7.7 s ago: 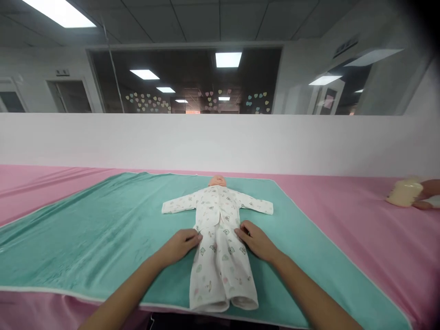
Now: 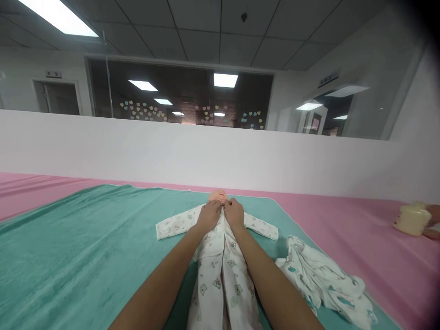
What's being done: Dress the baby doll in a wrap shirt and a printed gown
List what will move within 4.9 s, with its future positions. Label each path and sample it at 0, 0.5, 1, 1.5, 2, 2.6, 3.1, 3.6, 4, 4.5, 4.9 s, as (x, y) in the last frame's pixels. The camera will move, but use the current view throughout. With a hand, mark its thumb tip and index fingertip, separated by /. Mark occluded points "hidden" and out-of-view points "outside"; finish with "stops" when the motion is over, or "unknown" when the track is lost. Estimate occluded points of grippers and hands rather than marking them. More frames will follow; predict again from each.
left hand: (221, 208)/(226, 206) (216, 214)/(222, 212) (216, 212)/(223, 213) (216, 228)/(225, 225) (215, 231)/(226, 227) (214, 233)/(227, 229) (217, 239)/(225, 247) (210, 246)/(215, 259) (185, 224)/(191, 228) (217, 250)/(216, 246) (196, 230)/(194, 234)
right hand: (228, 202)/(227, 207) (219, 217)/(223, 220) (227, 214)/(229, 221) (235, 224)/(237, 234) (223, 231)/(226, 236) (224, 236)/(227, 242) (233, 231)/(236, 241) (250, 227)/(249, 231) (263, 231)/(268, 239) (247, 229)/(244, 225) (229, 239)/(223, 226)

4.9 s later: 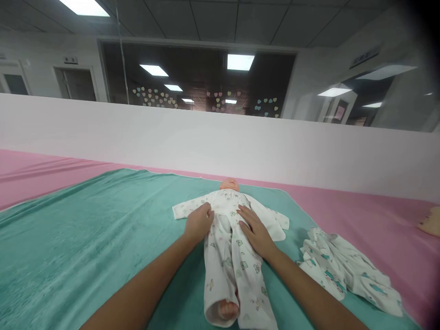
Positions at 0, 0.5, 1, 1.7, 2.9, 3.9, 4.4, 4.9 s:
baby doll: (229, 221) (229, 221) (229, 221) (231, 220) (238, 223) (236, 217) (236, 220) (230, 218)
white printed wrap shirt: (230, 206) (230, 206) (226, 205) (211, 212) (208, 217) (253, 216) (267, 221) (267, 223)
left hand: (211, 212)/(209, 216) (186, 206)/(190, 202) (209, 204)/(211, 193) (201, 206)/(206, 194) (192, 198)/(195, 192) (204, 200)/(206, 197) (256, 214)/(257, 201) (255, 215)/(256, 210)
right hand: (242, 222)/(236, 211) (241, 220)/(237, 208) (217, 197)/(218, 194) (211, 207)/(206, 196) (217, 202)/(214, 196) (286, 214)/(287, 217) (296, 213)/(299, 218) (303, 213)/(307, 220)

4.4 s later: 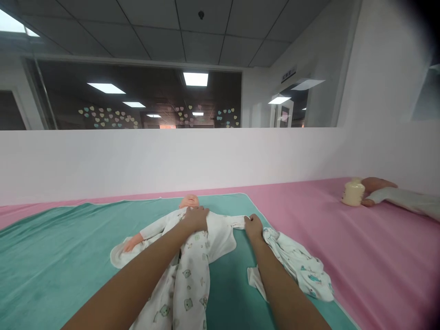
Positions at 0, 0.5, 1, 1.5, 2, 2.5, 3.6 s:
baby doll: (190, 240) (185, 239) (176, 239) (161, 242) (169, 243) (168, 242) (165, 241)
white printed wrap shirt: (217, 234) (217, 236) (216, 237) (210, 239) (214, 241) (209, 241) (209, 241)
white printed baby pants: (182, 285) (182, 285) (182, 285) (182, 285) (182, 285) (182, 285) (162, 291)
left hand: (206, 229)/(208, 214) (206, 231)/(210, 224) (204, 228)/(205, 221) (192, 219)/(191, 212) (202, 226)/(202, 219) (140, 240)/(144, 233) (132, 270)/(143, 245)
right hand: (247, 217)/(249, 222) (253, 216)/(256, 222) (255, 216)/(258, 221) (260, 219)/(262, 222) (249, 215)/(250, 219) (185, 234)/(185, 226) (178, 267)/(180, 238)

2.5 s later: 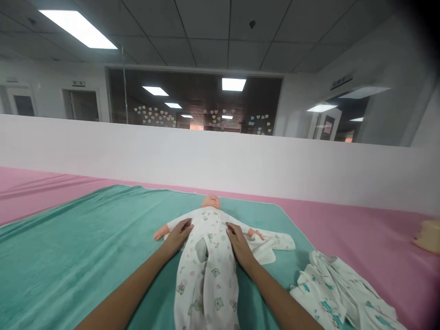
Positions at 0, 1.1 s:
left hand: (190, 227)/(190, 222) (190, 252)/(193, 232)
right hand: (229, 231)/(227, 224) (229, 260)/(224, 234)

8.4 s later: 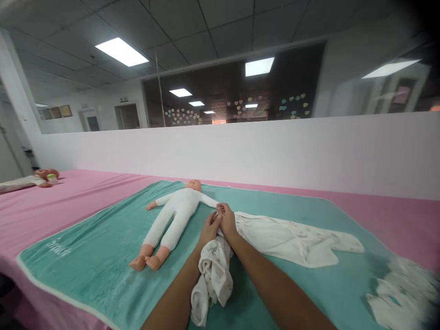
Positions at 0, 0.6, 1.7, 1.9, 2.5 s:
white printed wrap shirt: (285, 238) (276, 238) (262, 249) (252, 242) (261, 249)
white printed baby pants: (213, 273) (210, 271) (239, 296) (230, 292) (231, 285)
left hand: (220, 215)/(219, 211) (226, 227)/(220, 217) (250, 231)/(248, 225) (235, 220)/(234, 218) (252, 266)/(257, 238)
right hand: (218, 207)/(217, 205) (319, 236)/(325, 237) (266, 253)/(257, 234) (257, 313)/(240, 261) (256, 281)/(251, 266)

